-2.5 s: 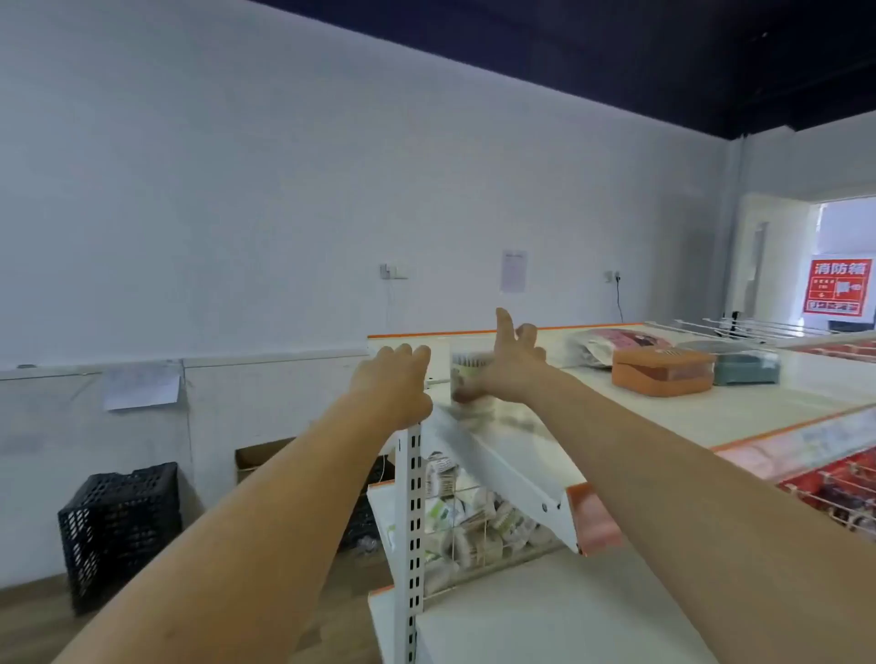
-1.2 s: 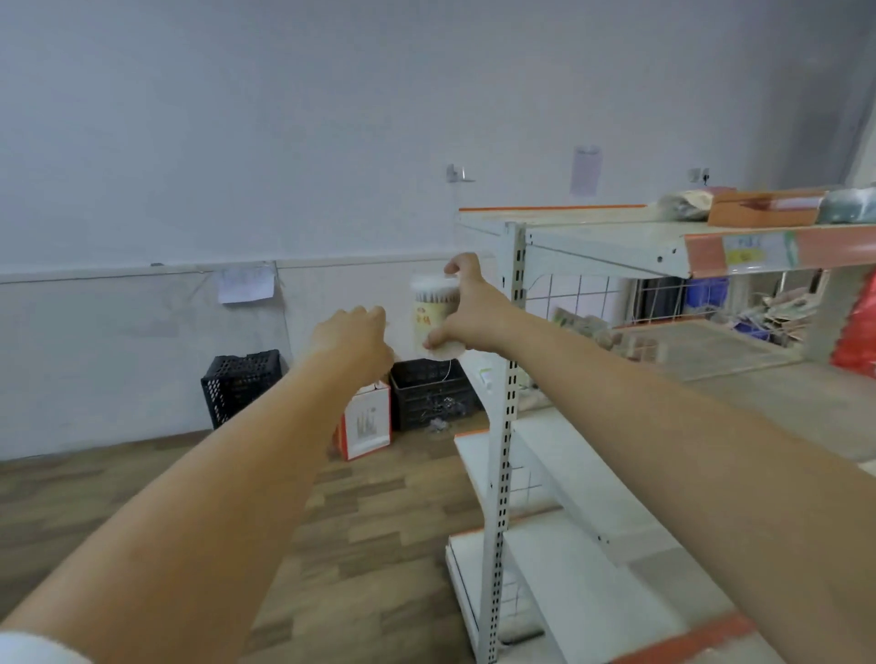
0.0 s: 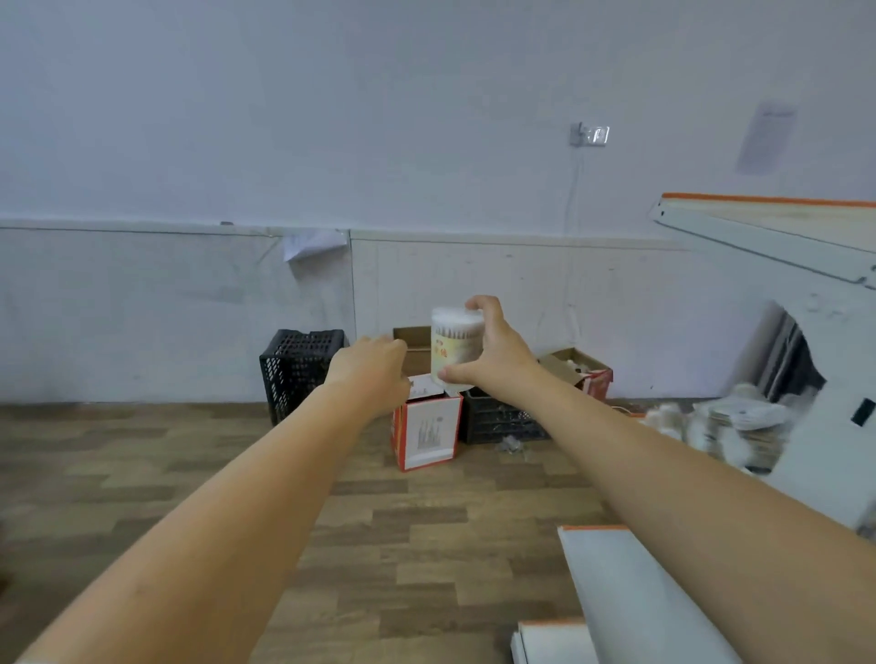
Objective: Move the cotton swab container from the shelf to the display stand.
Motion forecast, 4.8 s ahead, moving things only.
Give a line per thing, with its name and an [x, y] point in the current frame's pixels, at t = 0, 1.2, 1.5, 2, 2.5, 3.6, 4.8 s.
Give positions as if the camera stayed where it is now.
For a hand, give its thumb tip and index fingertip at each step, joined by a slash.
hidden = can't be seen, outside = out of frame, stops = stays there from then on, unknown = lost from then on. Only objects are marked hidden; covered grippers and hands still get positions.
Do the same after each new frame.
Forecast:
clear cotton swab container with yellow label: [456, 345] [493, 262] [534, 258] [627, 267] [752, 294] outside outside
left hand: [400, 365]/[397, 361] [462, 267]/[462, 267] [514, 260]/[515, 258] [611, 268]/[616, 268] [731, 293]/[736, 293] outside outside
right hand: [438, 368]/[462, 301] [485, 269]/[501, 248] [526, 265]/[543, 246] [616, 271]/[643, 257] [734, 296]/[772, 284] outside outside

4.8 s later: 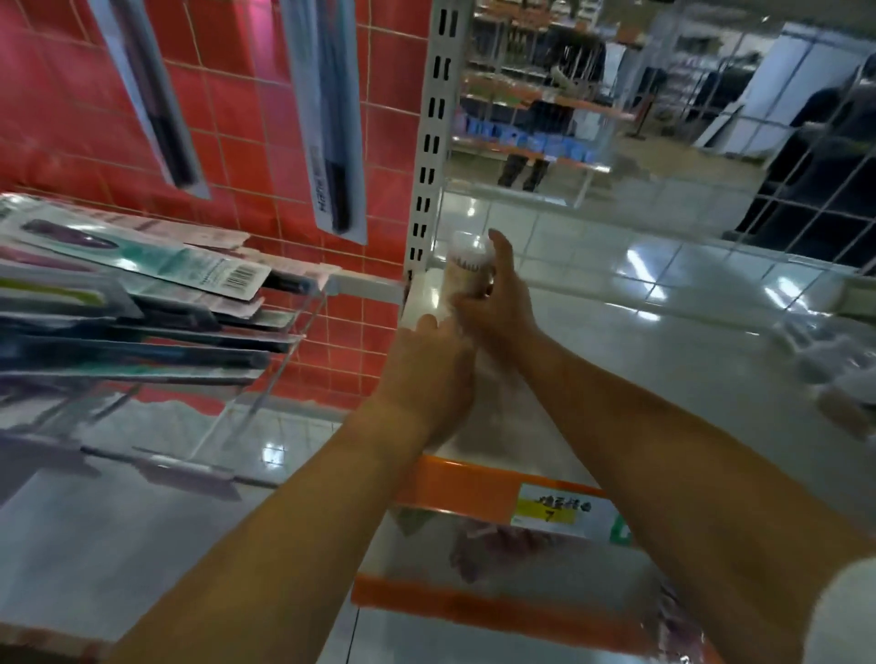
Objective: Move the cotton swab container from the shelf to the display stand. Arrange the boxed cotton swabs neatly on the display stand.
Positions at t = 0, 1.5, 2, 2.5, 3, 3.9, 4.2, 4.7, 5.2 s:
clear cotton swab container with yellow label: [467, 268] [454, 253] stops
left hand: [465, 344]/[463, 329] [513, 347]/[506, 330] [702, 392]/[686, 362] outside outside outside outside outside outside
right hand: [449, 297]/[489, 230] [547, 357]/[551, 306] [718, 436]/[722, 401] outside outside outside outside outside outside

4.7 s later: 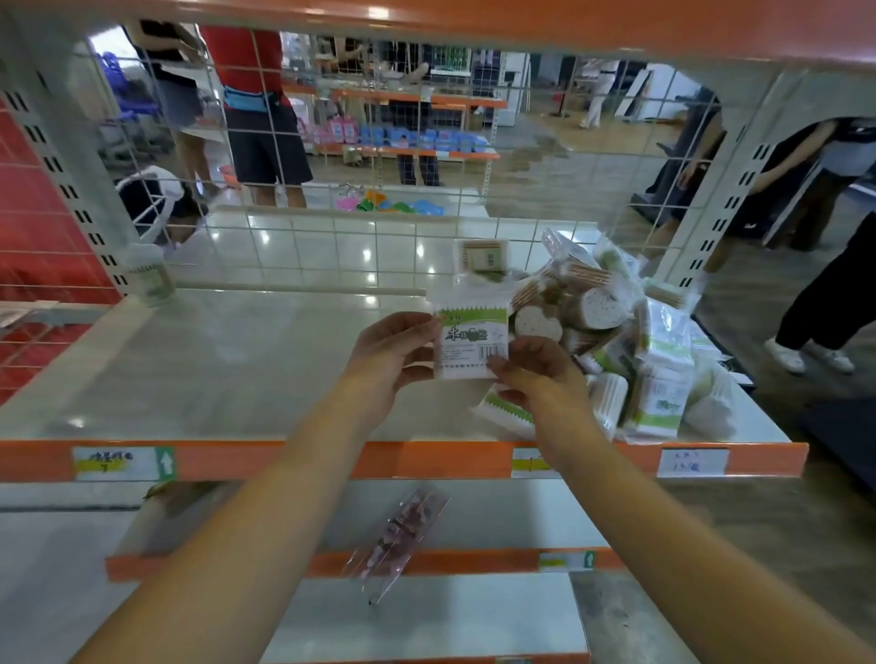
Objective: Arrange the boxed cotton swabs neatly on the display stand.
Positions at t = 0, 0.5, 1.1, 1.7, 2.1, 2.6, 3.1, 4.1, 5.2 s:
flat cotton swab packet with green label: [471, 333] [446, 326] [377, 336] [355, 309] [349, 282] [347, 274] stops
clear cotton swab container with yellow label: [606, 401] [606, 401] [606, 401] [606, 401] [606, 401] [606, 401] [606, 401] [606, 401] [583, 423]
left hand: [442, 327]/[437, 325] [416, 330]/[419, 321] [364, 366]/[382, 340] [278, 358]/[285, 349] [288, 351]/[301, 350] [289, 349]/[303, 347] [287, 351]/[302, 349] [345, 350]/[349, 337] [553, 404]/[548, 393]
right hand: [489, 359]/[510, 348] [465, 348]/[458, 320] [385, 349]/[387, 333] [363, 316]/[363, 308] [353, 283]/[361, 279] [357, 285]/[357, 276] [365, 284]/[362, 277] [375, 342]/[372, 328] [625, 450]/[573, 395]

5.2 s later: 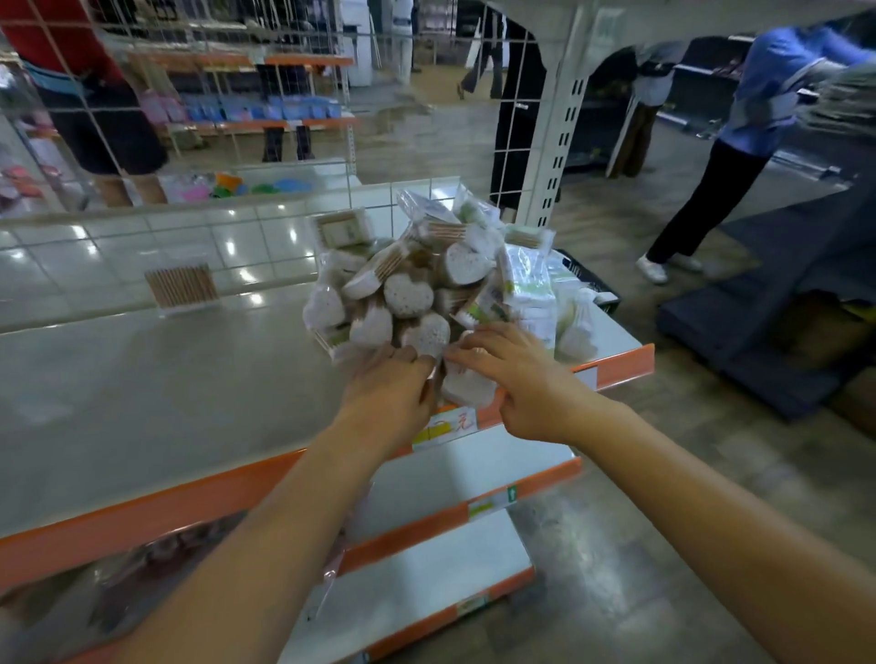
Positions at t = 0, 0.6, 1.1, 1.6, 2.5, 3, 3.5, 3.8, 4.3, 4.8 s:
clear cotton swab container with yellow label: [468, 379] [455, 373] [424, 326] [279, 318] outside outside outside outside stops
left hand: [436, 369]/[432, 358] [425, 384]/[431, 331] [456, 374]/[418, 282] [261, 392]/[217, 309] outside outside outside outside outside outside
right hand: [508, 395]/[454, 355] [480, 390]/[455, 349] [429, 332]/[443, 254] [254, 346]/[257, 264] outside outside outside outside outside [49, 394]/[48, 357]

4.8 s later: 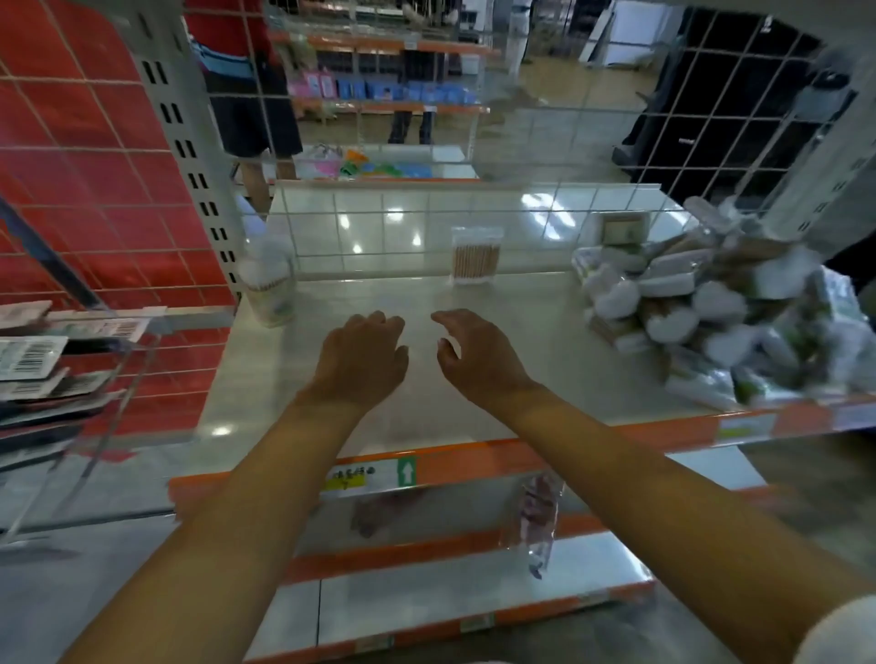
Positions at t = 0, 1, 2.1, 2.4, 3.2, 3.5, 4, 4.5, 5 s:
clear heart-shaped cotton swab box: [717, 303] [717, 303] [706, 296] [707, 296] [741, 336] [719, 354] [656, 333] [543, 334] [396, 350]
left hand: [407, 335]/[398, 317] [688, 347]/[670, 332] [693, 343]/[671, 332] [695, 340]/[670, 325] [720, 355]/[719, 299] [713, 373]/[702, 326] [668, 350]/[635, 343] [523, 351]/[524, 341] [398, 360]/[363, 309]
right hand: [444, 340]/[434, 309] [736, 348]/[712, 334] [690, 317]/[709, 271] [704, 311]/[712, 274] [769, 357]/[747, 325] [759, 365]/[733, 321] [664, 326]/[697, 300] [569, 314]/[561, 290] [391, 341]/[390, 316]

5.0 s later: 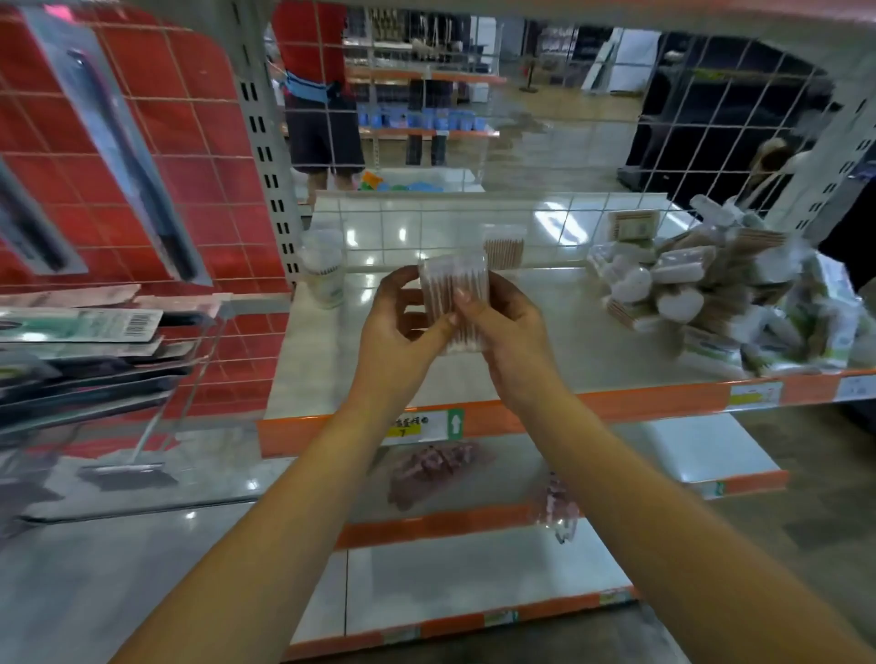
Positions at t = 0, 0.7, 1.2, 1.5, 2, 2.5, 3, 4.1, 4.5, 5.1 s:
clear heart-shaped cotton swab box: [454, 301] [372, 298] [338, 304] [325, 303] [307, 303] [315, 290] [318, 291] [322, 292] [322, 292] hidden
left hand: [456, 310]/[429, 268] [346, 297]/[346, 265] [335, 301]/[326, 280] [333, 328]/[311, 299] [304, 364]/[309, 336] [307, 372]/[313, 360] [311, 376]/[319, 361] [500, 359]/[496, 326] [610, 354]/[603, 325] [728, 329]/[705, 316]
right hand: [452, 291]/[450, 273] [394, 284]/[388, 266] [374, 294]/[353, 280] [295, 307]/[334, 264] [294, 323]/[323, 270] [303, 312]/[330, 294] [309, 316]/[346, 292] [521, 349]/[509, 316] [623, 339]/[611, 309] [767, 305]/[750, 287]

